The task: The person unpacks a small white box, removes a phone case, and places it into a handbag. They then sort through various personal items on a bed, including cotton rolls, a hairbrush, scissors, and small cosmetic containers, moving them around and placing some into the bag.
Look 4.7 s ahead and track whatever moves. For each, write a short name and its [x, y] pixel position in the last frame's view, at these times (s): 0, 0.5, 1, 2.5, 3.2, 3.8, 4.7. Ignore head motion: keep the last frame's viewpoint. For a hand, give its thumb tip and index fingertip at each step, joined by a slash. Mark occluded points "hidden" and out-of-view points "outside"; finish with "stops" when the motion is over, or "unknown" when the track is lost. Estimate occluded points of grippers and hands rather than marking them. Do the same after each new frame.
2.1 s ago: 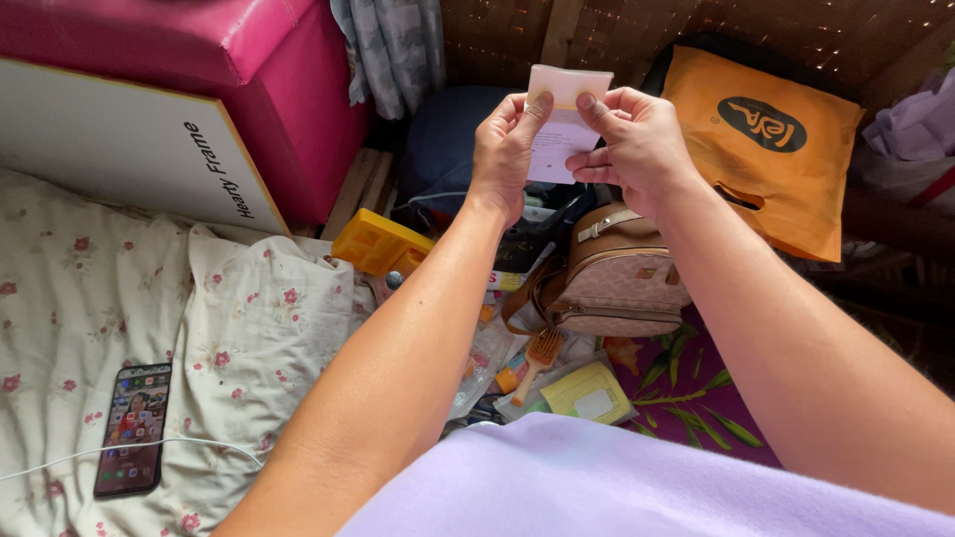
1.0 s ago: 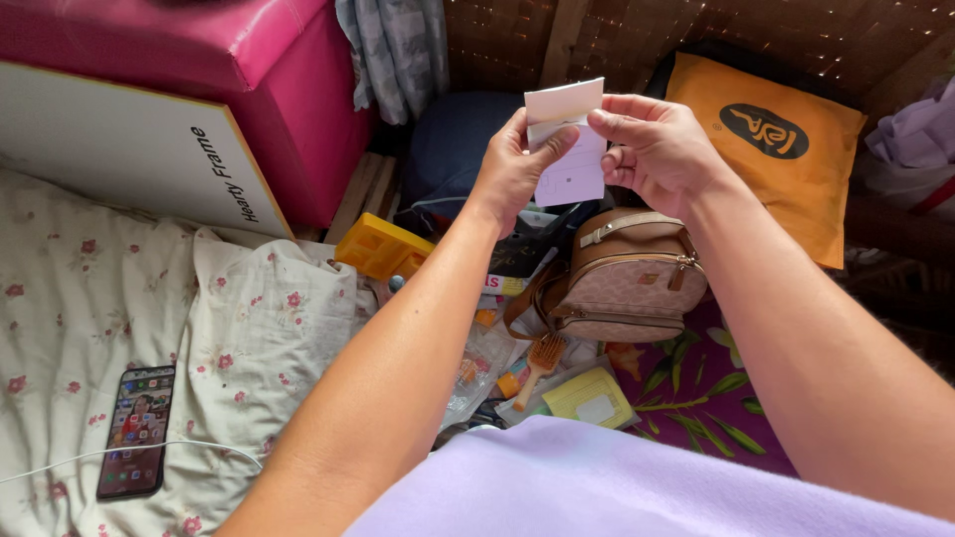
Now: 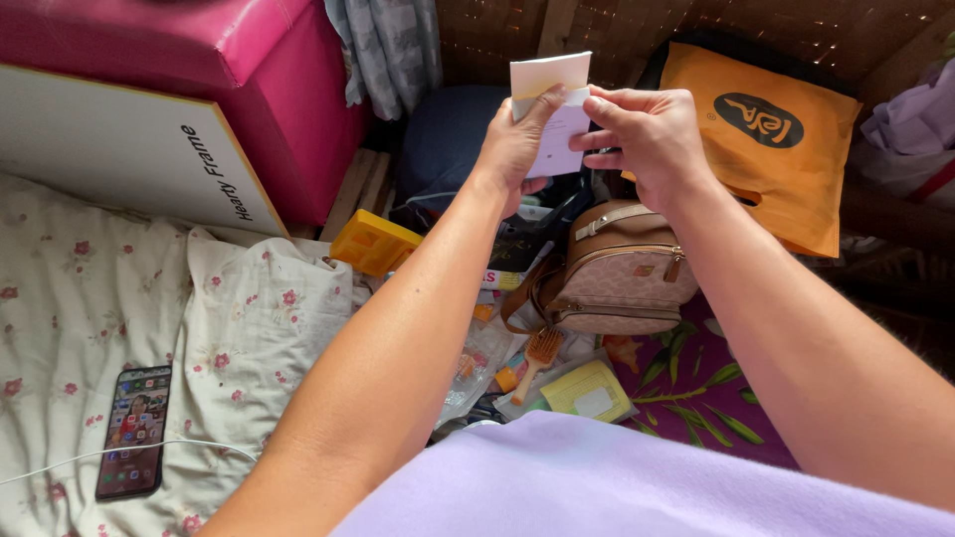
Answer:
small white cardboard box: [555, 115] [564, 121] [566, 132] [561, 157] [567, 150] [537, 223] [526, 222]
black plastic bag: [537, 227] [537, 227] [537, 227] [537, 227] [537, 227] [529, 245] [528, 214]
left hand: [557, 87]/[546, 100] [568, 95]/[554, 103] [578, 117]/[570, 97] [544, 136]/[545, 135] [553, 116]/[541, 125] [513, 239]/[472, 234] [523, 230]/[512, 229]
right hand: [588, 100]/[581, 93] [594, 93]/[592, 95] [601, 98]/[600, 98] [633, 91]/[607, 117] [580, 126]/[582, 115] [557, 222]/[540, 192] [554, 241]/[528, 228]

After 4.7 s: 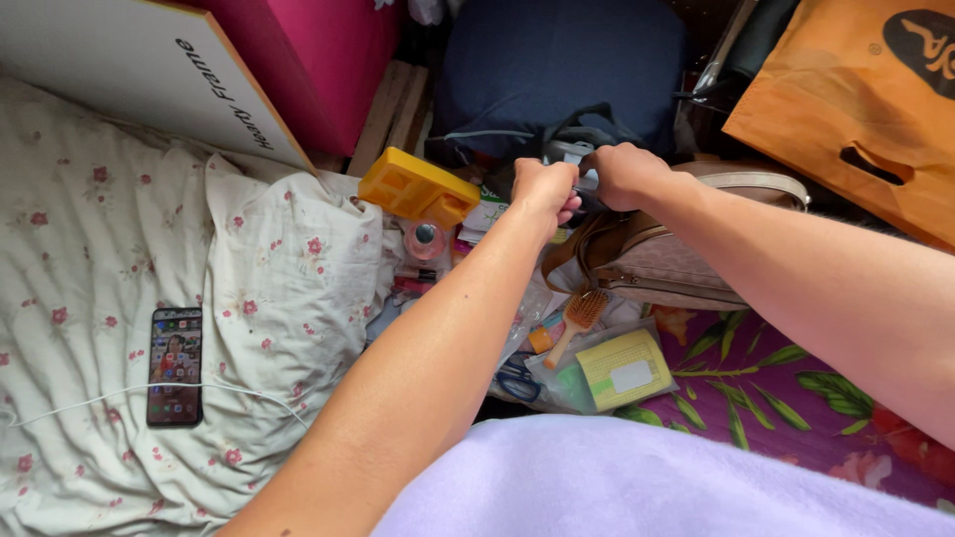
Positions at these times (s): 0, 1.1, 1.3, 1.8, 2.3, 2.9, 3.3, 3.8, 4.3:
small white cardboard box: [575, 160] [596, 160] [595, 156] [593, 144] [590, 131] stops
clear phone case: hidden hidden hidden hidden [518, 281] [513, 265] [516, 259] [520, 223] [529, 221]
black plastic bag: [582, 157] [590, 162] [581, 190] [565, 141] stops
left hand: [575, 177]/[561, 173] [572, 185]/[567, 180] [566, 176]/[565, 186] [515, 177]/[520, 191] [522, 228]/[518, 237] [511, 267]/[507, 279] [513, 259]/[510, 270] [505, 241]/[503, 236] [513, 231]/[470, 183]
right hand: [609, 188]/[579, 171] [577, 194]/[589, 211] [586, 163]/[586, 174] [568, 166]/[559, 181] [540, 254]/[530, 238] [536, 255]/[531, 247] [533, 261]/[532, 250] [541, 237]/[552, 238] [571, 229]/[566, 224]

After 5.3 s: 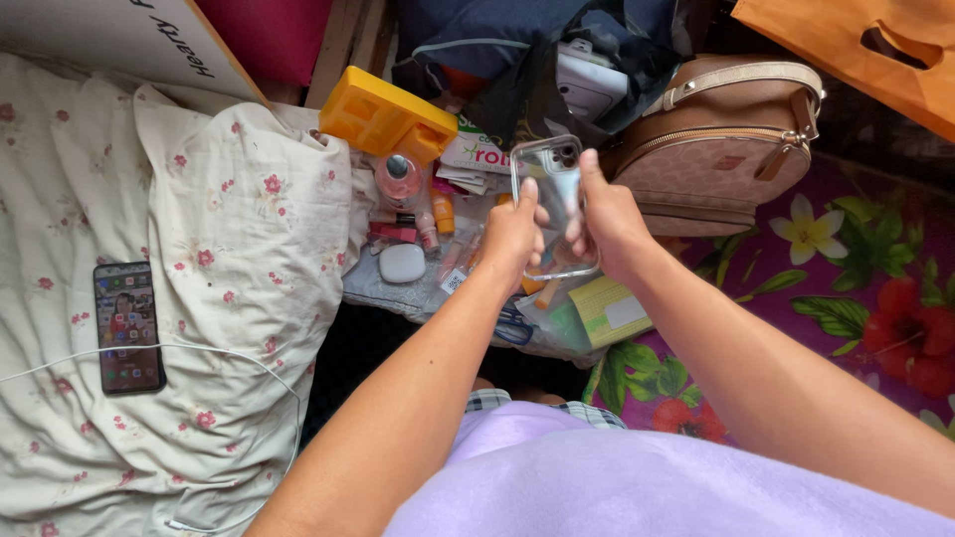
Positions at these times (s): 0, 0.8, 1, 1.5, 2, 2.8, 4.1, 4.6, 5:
clear phone case: [554, 206] [555, 215] [563, 211] [567, 211] [548, 177] [582, 203] [685, 40] [617, 92] [602, 85]
left hand: [529, 181]/[538, 214] [521, 185]/[560, 190] [533, 190]/[546, 195] [534, 186]/[529, 214] [502, 151]/[532, 173] [532, 158]/[544, 202] [584, 167]/[584, 95] [574, 180]/[577, 134] [576, 156]/[574, 145]
right hand: [589, 158]/[573, 212] [587, 144]/[578, 161] [598, 141]/[588, 161] [609, 138]/[593, 151] [557, 203]/[546, 184] [654, 81]/[614, 107] [694, 41]/[691, 31] [606, 108]/[620, 88] [610, 73]/[599, 61]

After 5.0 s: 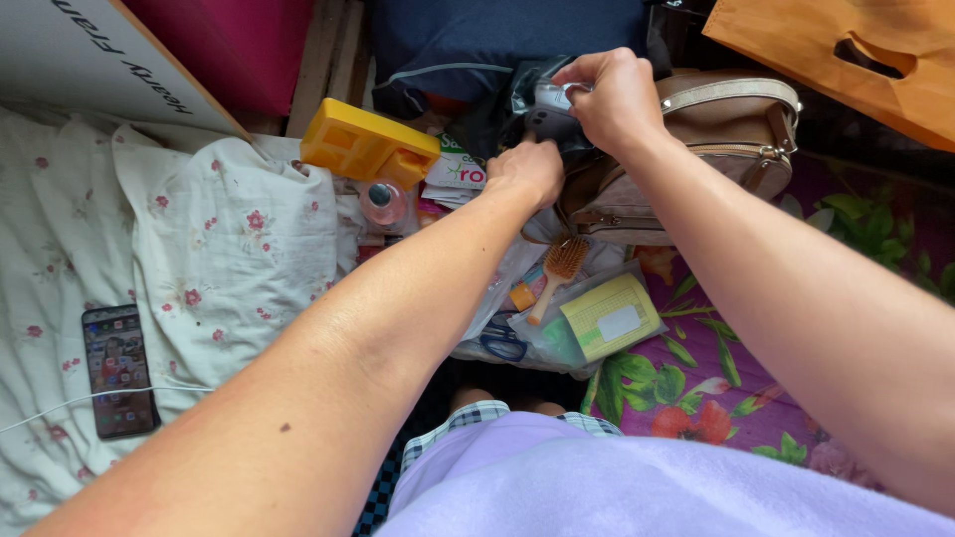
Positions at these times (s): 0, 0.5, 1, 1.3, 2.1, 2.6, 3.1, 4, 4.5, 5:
black plastic bag: [522, 112] [509, 115] [537, 104] [539, 103] [536, 114] [539, 138] [542, 139] [550, 133] [540, 136] [523, 154]
left hand: [545, 173]/[544, 161] [542, 166]/[539, 157] [520, 139]/[521, 138] [518, 144]/[518, 141] [539, 158]/[534, 124] [488, 107]/[495, 50] [485, 78]/[501, 56] [508, 80]/[508, 48] [480, 107]/[473, 82] [415, 130]/[420, 126]
right hand: [570, 90]/[559, 78] [566, 112]/[539, 94] [562, 107]/[565, 102] [558, 106]/[566, 102] [569, 145]/[554, 123] [588, 160]/[580, 140] [608, 96]/[590, 84] [633, 98]/[619, 78] [585, 61]/[588, 69] [552, 68]/[544, 58]

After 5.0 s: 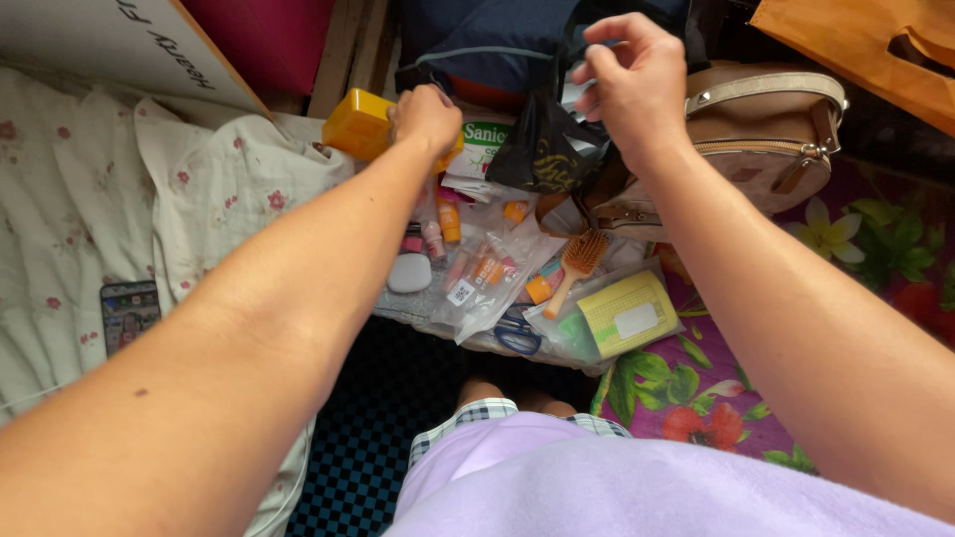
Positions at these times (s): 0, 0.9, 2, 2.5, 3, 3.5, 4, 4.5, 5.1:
black plastic bag: [555, 137] [624, 143] [573, 223] [578, 246] [671, 231] [790, 209] [808, 225] [903, 289] outside
tan handbag: [731, 154] [731, 154] [724, 174] [731, 205] [797, 221] [870, 269] [922, 303] [934, 387] [887, 363]
left hand: [445, 110]/[450, 106] [632, 154]/[592, 77] [555, 209]/[551, 190] [552, 226]/[553, 214] [657, 188]/[636, 184] [750, 165]/[723, 162] [757, 195]/[732, 187] [837, 250]/[810, 240] [880, 287]/[852, 272]
right hand: [592, 49]/[585, 39] [635, 115]/[640, 109] [735, 122]/[748, 77] [738, 213]/[754, 188] [833, 222]/[869, 198] [949, 262]/outside outside outside [949, 354]/outside

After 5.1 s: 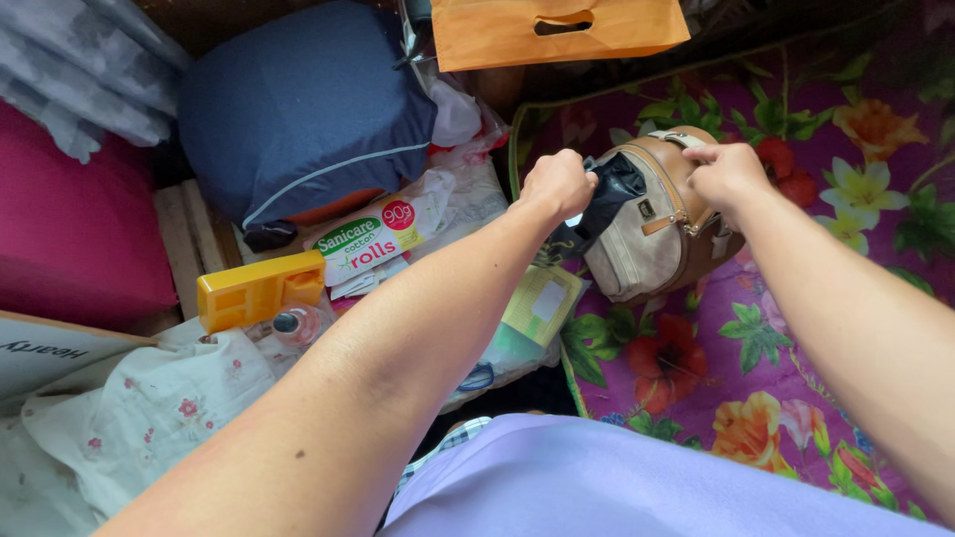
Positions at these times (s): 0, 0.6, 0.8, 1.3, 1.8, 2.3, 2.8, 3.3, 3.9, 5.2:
black plastic bag: [600, 201] [569, 223] [572, 237] [552, 225] [545, 234] [575, 238] [614, 252] [614, 230] [572, 230] [572, 230]
tan handbag: [664, 213] [662, 216] [662, 216] [662, 216] [662, 216] [661, 233] [688, 217] [691, 209] [661, 185] [661, 185]
left hand: [593, 177]/[577, 176] [609, 190]/[601, 180] [613, 188]/[606, 180] [533, 207]/[539, 204] [564, 196]/[554, 202] [585, 202]/[586, 214] [625, 230]/[623, 237] [619, 213]/[614, 219] [445, 228]/[446, 232] [298, 218]/[311, 222]
right hand: [687, 178]/[678, 148] [609, 225]/[607, 177] [589, 206]/[590, 200] [600, 204]/[608, 198] [581, 206]/[585, 199] [708, 195]/[741, 167] [754, 190]/[767, 195] [681, 186]/[725, 123] [492, 196]/[491, 146] [380, 191]/[382, 171]

